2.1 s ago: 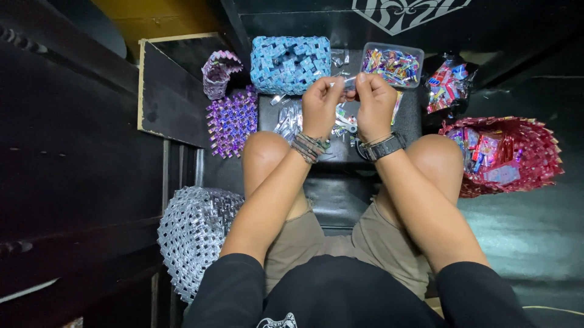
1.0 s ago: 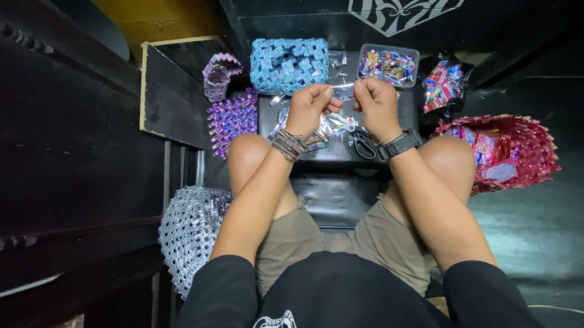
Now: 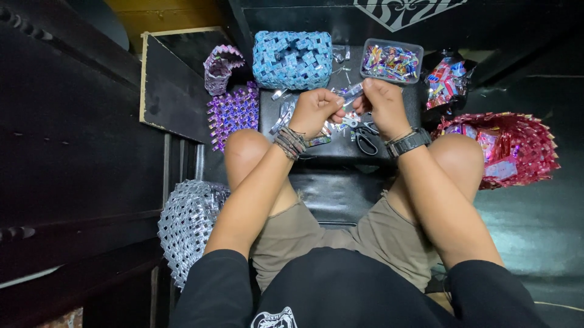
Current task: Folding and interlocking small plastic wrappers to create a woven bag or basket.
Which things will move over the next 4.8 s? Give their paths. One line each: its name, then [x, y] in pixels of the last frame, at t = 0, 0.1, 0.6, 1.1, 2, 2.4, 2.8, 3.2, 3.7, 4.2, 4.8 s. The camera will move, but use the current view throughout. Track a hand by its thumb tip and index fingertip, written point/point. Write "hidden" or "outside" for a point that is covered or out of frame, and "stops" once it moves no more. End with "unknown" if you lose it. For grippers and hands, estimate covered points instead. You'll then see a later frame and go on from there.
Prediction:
left hand: [340, 101]/[340, 102] [338, 100]/[338, 102] [339, 103]/[341, 104] [338, 109]/[337, 110] [344, 112]/[347, 129] [346, 109]/[348, 120] [343, 111]/[343, 122] [342, 110]/[343, 121] [344, 110]/[347, 120] [345, 102]/[341, 115] [345, 103]/[344, 91]
right hand: [369, 79]/[361, 94] [363, 83]/[355, 97] [355, 85]/[351, 95] [359, 82]/[354, 100] [358, 86]/[355, 104] [354, 89]/[355, 109] [361, 82]/[356, 100] [342, 99]/[347, 103] [361, 78]/[354, 95] [353, 86]/[351, 102] [369, 76]/[357, 88]

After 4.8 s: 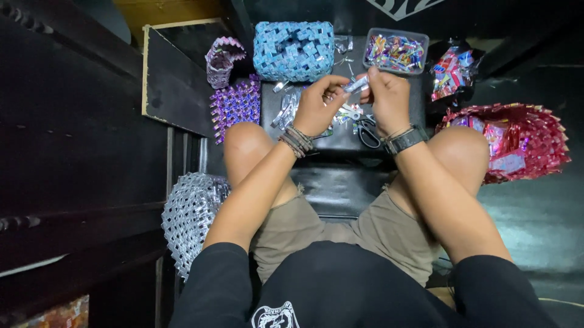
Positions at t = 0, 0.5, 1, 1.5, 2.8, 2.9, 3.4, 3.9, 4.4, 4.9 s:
silver foil wrapper: [356, 85] [347, 83] [348, 85] [341, 83] [345, 88] [346, 90] [345, 91] [343, 98] [348, 89] [351, 85]
left hand: [348, 96]/[347, 83] [336, 83]/[339, 92] [344, 94]/[345, 87] [335, 87]/[336, 89] [341, 91]/[338, 105] [341, 92]/[340, 104] [337, 90]/[340, 107] [333, 94]/[348, 81] [327, 83]/[338, 82] [342, 76]/[340, 75]
right hand: [373, 68]/[361, 81] [354, 91]/[357, 78] [358, 87]/[356, 85] [354, 90]/[357, 78] [352, 92]/[354, 90] [353, 93]/[357, 93] [353, 99]/[355, 103] [351, 104]/[356, 107] [351, 93]/[359, 76] [365, 88]/[369, 72]

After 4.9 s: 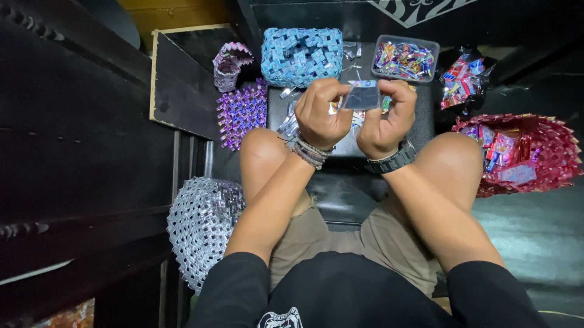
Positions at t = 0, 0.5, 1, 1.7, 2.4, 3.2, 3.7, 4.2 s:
silver foil wrapper: [361, 96] [369, 109] [380, 176] [374, 154] [376, 155] [356, 96] stops
left hand: [352, 87]/[350, 86] [362, 100]/[364, 100] [357, 183]/[363, 172] [353, 157]/[351, 156] [367, 162]/[354, 158] [350, 103]/[349, 97] stops
right hand: [375, 98]/[379, 82] [381, 103]/[378, 99] [401, 191]/[405, 180] [397, 158]/[384, 134] [391, 154]/[395, 156] [377, 95]/[376, 88] [354, 97]/[354, 94] [357, 97]/[355, 96]

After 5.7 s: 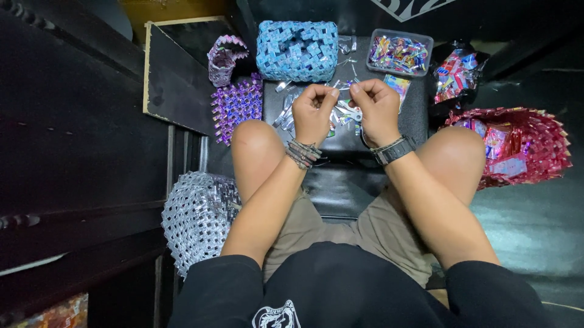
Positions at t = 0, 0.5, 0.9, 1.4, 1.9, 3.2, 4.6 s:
silver foil wrapper: [344, 88] [329, 91] [344, 95] [351, 100] [348, 103] [350, 111] [348, 105]
left hand: [336, 92]/[335, 94] [325, 88]/[326, 91] [343, 101]/[341, 97] [344, 105]/[343, 98] [337, 102]/[339, 95] [345, 109]/[346, 125] [341, 100]/[346, 116]
right hand: [353, 86]/[353, 91] [359, 91]/[360, 88] [355, 98]/[354, 91] [353, 105]/[353, 97] [361, 104]/[356, 94] [367, 114]/[356, 112] [357, 104]/[356, 104]

